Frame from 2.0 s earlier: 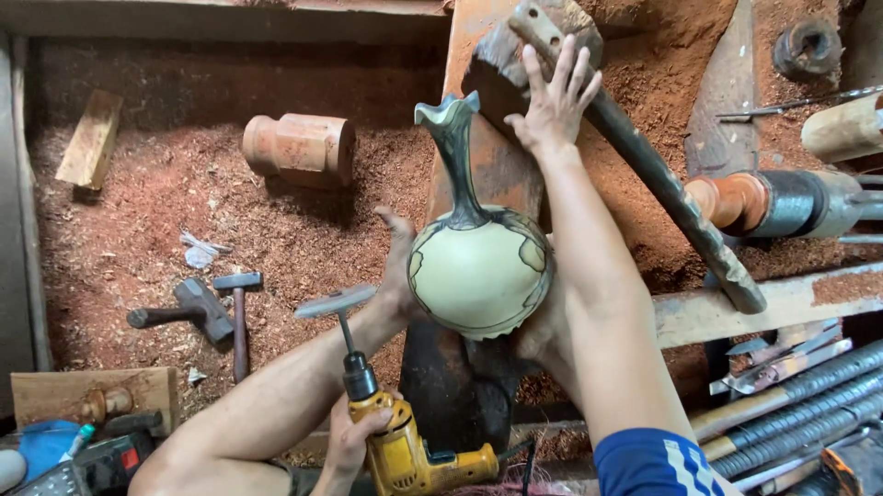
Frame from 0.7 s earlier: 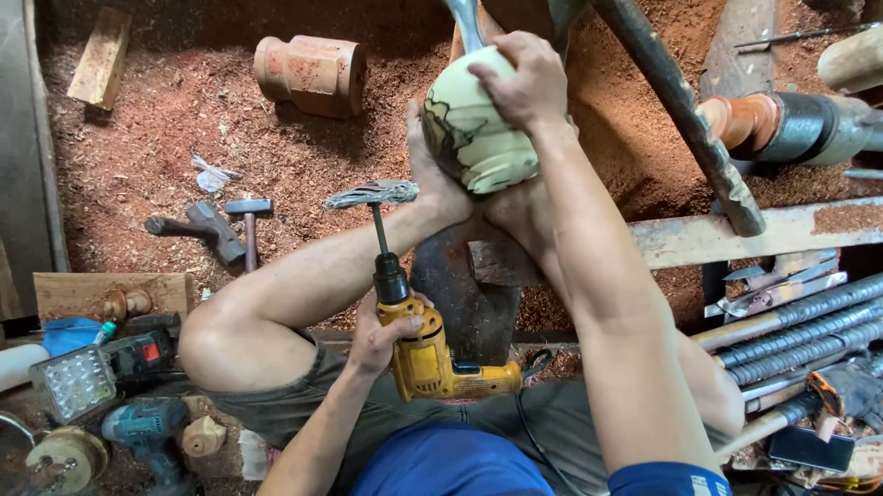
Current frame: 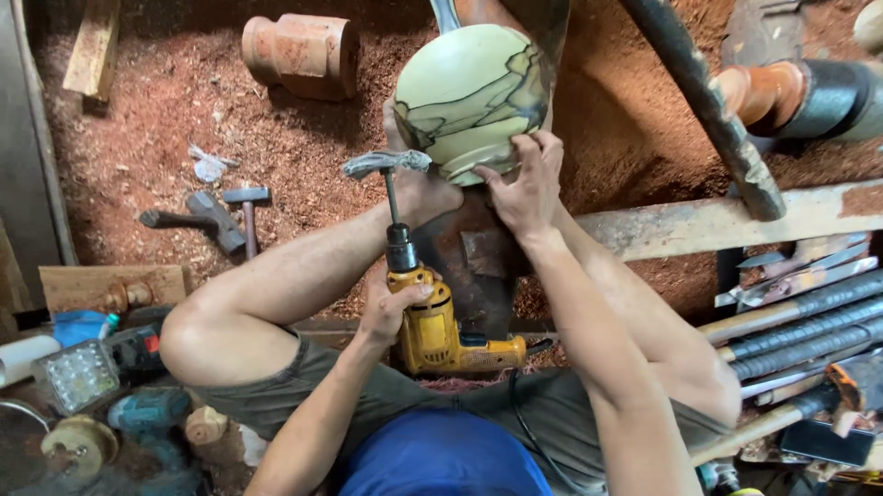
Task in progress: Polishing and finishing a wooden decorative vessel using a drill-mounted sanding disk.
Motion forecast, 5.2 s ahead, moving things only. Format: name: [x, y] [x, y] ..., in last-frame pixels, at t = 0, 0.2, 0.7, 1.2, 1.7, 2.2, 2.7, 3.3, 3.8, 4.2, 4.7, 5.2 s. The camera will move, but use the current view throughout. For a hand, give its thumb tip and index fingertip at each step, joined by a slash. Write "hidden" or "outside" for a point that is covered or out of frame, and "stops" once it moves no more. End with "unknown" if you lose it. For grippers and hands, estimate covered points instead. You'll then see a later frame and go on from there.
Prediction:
pale wooden vase with dark grain: [469, 99] [473, 97] [519, 103] stops
yellow drill with sanding disk: [421, 306] [418, 305] [448, 302] [507, 303] [521, 306] [492, 297] [495, 291] [533, 283] [516, 301] [471, 309] [526, 313] [506, 313]
left hand: [425, 291]/[420, 274] [423, 287]/[416, 269] [455, 291]/[452, 275] [514, 282]/[505, 267] [537, 287]/[526, 269] [501, 277]/[496, 260] [520, 277]/[508, 253] [564, 268]/[541, 243] [541, 281]/[526, 263] [474, 287]/[465, 256] [540, 291]/[525, 274] [516, 296]/[503, 271]
right hand: [471, 173]/[514, 136] [470, 175]/[515, 143] [479, 357]/[496, 277] [551, 356]/[546, 308] [555, 369]/[565, 315] [532, 353]/[531, 307] [505, 346]/[535, 311] [526, 358]/[567, 308] [525, 370]/[556, 317] [521, 367]/[509, 310] [558, 372]/[567, 320] [541, 374]/[543, 319]

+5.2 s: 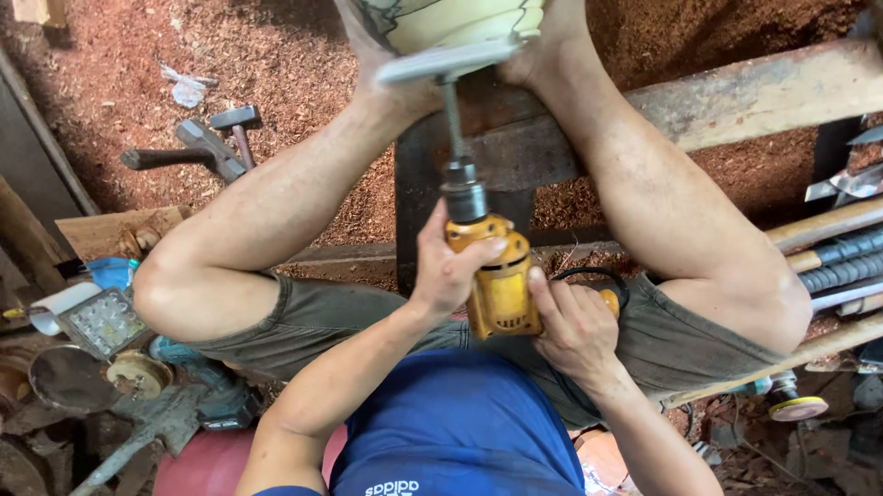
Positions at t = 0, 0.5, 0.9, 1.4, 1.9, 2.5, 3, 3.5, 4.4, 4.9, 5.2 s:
yellow drill with sanding disk: [493, 259] [538, 241] [535, 233] [459, 257] [529, 239] [443, 250] [532, 211] [505, 218] [438, 252] [440, 240] [443, 238]
left hand: [499, 242]/[484, 211] [560, 219]/[540, 188] [563, 207]/[541, 171] [456, 234]/[440, 195] [549, 221]/[534, 173] [438, 223]/[429, 183] [552, 187]/[523, 137] [530, 196]/[505, 126] [430, 233]/[424, 191] [434, 222]/[427, 176] [436, 223]/[430, 173]
right hand: [541, 318]/[535, 265] [558, 315]/[578, 260] [547, 312]/[582, 253] [525, 324]/[500, 259] [547, 308]/[571, 259] [507, 319]/[478, 259] [538, 301]/[573, 235] [516, 297]/[548, 247] [504, 315]/[469, 263] [503, 299]/[467, 244] [505, 286]/[473, 243]

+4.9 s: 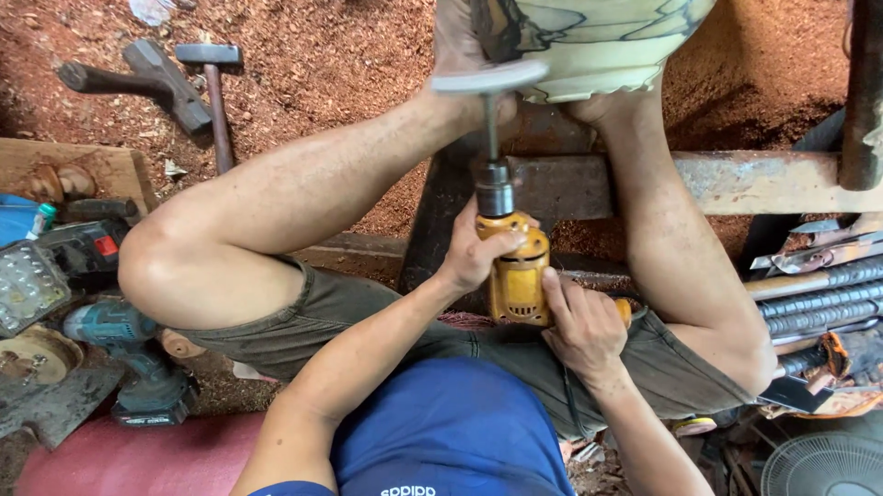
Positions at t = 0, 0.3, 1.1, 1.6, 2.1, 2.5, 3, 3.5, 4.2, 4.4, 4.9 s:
yellow drill with sanding disk: [513, 254] [518, 252] [523, 263] [559, 279] [543, 273] [555, 277] [545, 270] [538, 270] [503, 298] [528, 269] [498, 264]
left hand: [520, 236]/[516, 187] [526, 239]/[524, 186] [531, 249]/[532, 198] [569, 271]/[567, 223] [545, 258]/[545, 219] [567, 269]/[565, 223] [553, 261]/[549, 216] [547, 258]/[543, 214] [530, 281]/[517, 244] [573, 258]/[557, 217] [537, 253]/[524, 220]
right hand: [550, 318]/[550, 266] [553, 306]/[559, 267] [550, 332]/[560, 280] [574, 334]/[596, 300] [571, 338]/[574, 288] [575, 321]/[590, 292] [561, 326]/[576, 287] [557, 325]/[573, 284] [504, 353]/[545, 301] [475, 341]/[547, 288] [458, 340]/[521, 284]

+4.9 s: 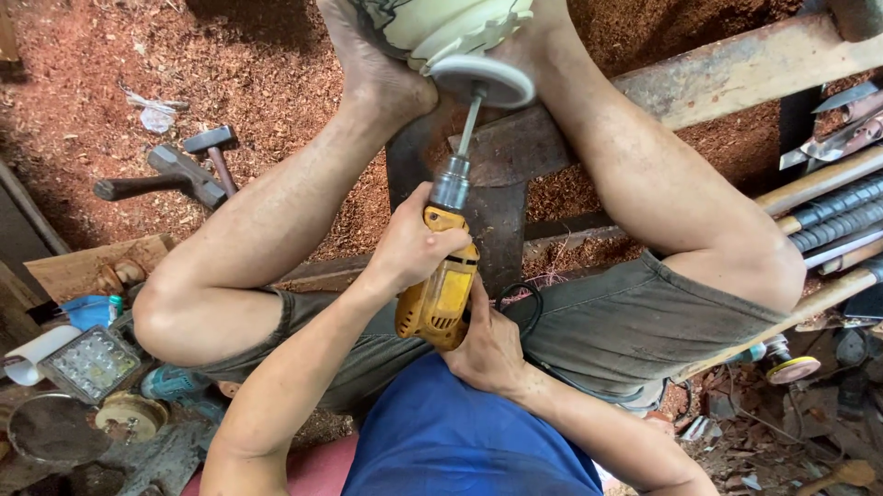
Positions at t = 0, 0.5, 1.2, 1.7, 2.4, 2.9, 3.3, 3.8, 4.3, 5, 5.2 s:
pale wooden vase with dark grain: [441, 23] [441, 23] [441, 23] [441, 23] outside outside outside stops
yellow drill with sanding disk: [441, 256] [448, 251] [463, 223] [420, 285] [307, 278] [316, 263] [385, 237] [459, 208] [510, 186] [539, 183] [495, 206]
left hand: [460, 236]/[449, 208] [470, 228]/[457, 200] [497, 195]/[481, 164] [427, 259]/[414, 228] [292, 261]/[286, 215] [299, 243]/[299, 206] [378, 206]/[368, 171] [475, 172]/[451, 127] [547, 147]/[506, 95] [579, 136]/[533, 79] [519, 163]/[482, 102]
right hand: [435, 338]/[479, 269] [438, 329]/[484, 262] [440, 306]/[494, 238] [446, 371]/[466, 265] [403, 89]/[538, 19] [393, 69]/outside [426, 305]/[412, 216] [493, 278]/[510, 203] [490, 274]/[565, 193] [523, 273]/[599, 185] [516, 290]/[558, 200]

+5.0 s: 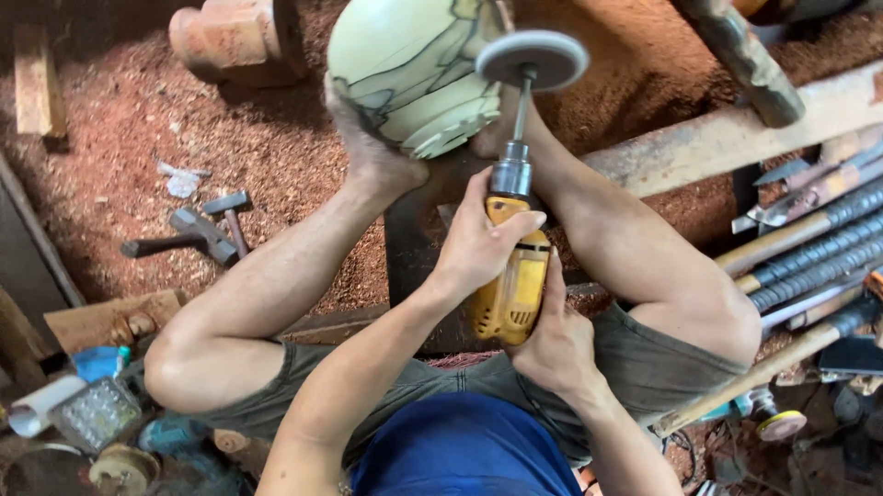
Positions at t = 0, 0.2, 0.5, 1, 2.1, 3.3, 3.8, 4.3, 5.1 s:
pale wooden vase with dark grain: [417, 69] [417, 69] [417, 69] [417, 69] [417, 69] [335, 47] [334, 34] [328, 40] [377, 64]
yellow drill with sanding disk: [510, 252] [473, 274] [401, 297] [437, 287] [419, 285] [330, 287] [337, 290] [316, 262] [313, 162]
left hand: [538, 216]/[498, 169] [489, 240]/[457, 189] [394, 265]/[382, 244] [434, 261]/[420, 241] [411, 265]/[398, 238] [321, 275]/[307, 250] [327, 275]/[314, 252] [303, 248]/[315, 227] [276, 149]/[311, 80]
right hand: [505, 331]/[563, 251] [499, 347]/[528, 266] [466, 349]/[436, 276] [495, 341]/[465, 271] [472, 341]/[455, 270] [366, 1]/outside outside [401, 83]/[401, 20] [405, 165]/[475, 95]

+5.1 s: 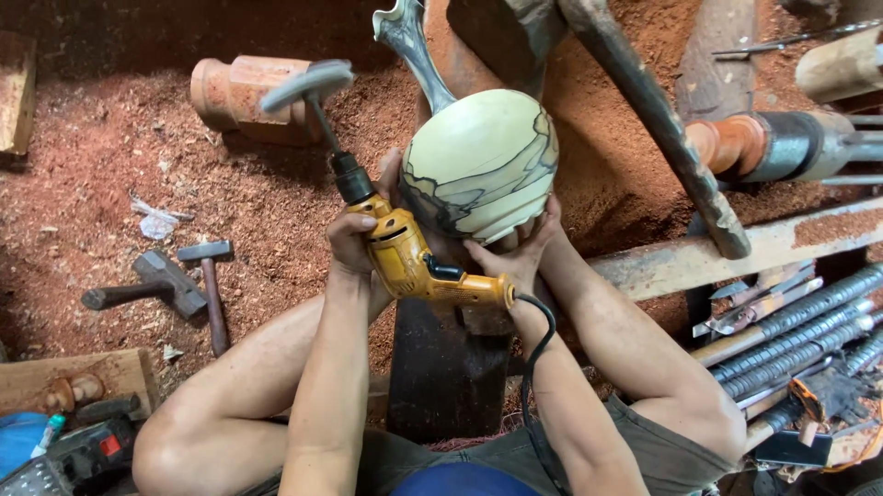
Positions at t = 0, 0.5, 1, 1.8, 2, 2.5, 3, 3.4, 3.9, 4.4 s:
pale wooden vase with dark grain: [480, 158] [477, 181] [483, 194] stops
yellow drill with sanding disk: [393, 241] [413, 275] [432, 409] [529, 390] [551, 386] [538, 387] [544, 393] [525, 408] [542, 393] [546, 391]
left hand: [366, 226]/[402, 156] [399, 261]/[404, 161] [430, 388]/[427, 367] [535, 365]/[524, 350] [562, 359]/[548, 342] [548, 367]/[538, 348] [548, 373]/[540, 354] [525, 397]/[519, 374] [549, 376]/[539, 354] [556, 374]/[546, 348]
right hand: [465, 247]/[553, 197] [501, 240]/[540, 214] outside/[506, 397] [565, 447]/[577, 396] [569, 438]/[597, 392] [569, 440]/[583, 389] [560, 433]/[581, 391] [553, 438]/[564, 402] [567, 429]/[583, 392] [562, 424]/[589, 387]

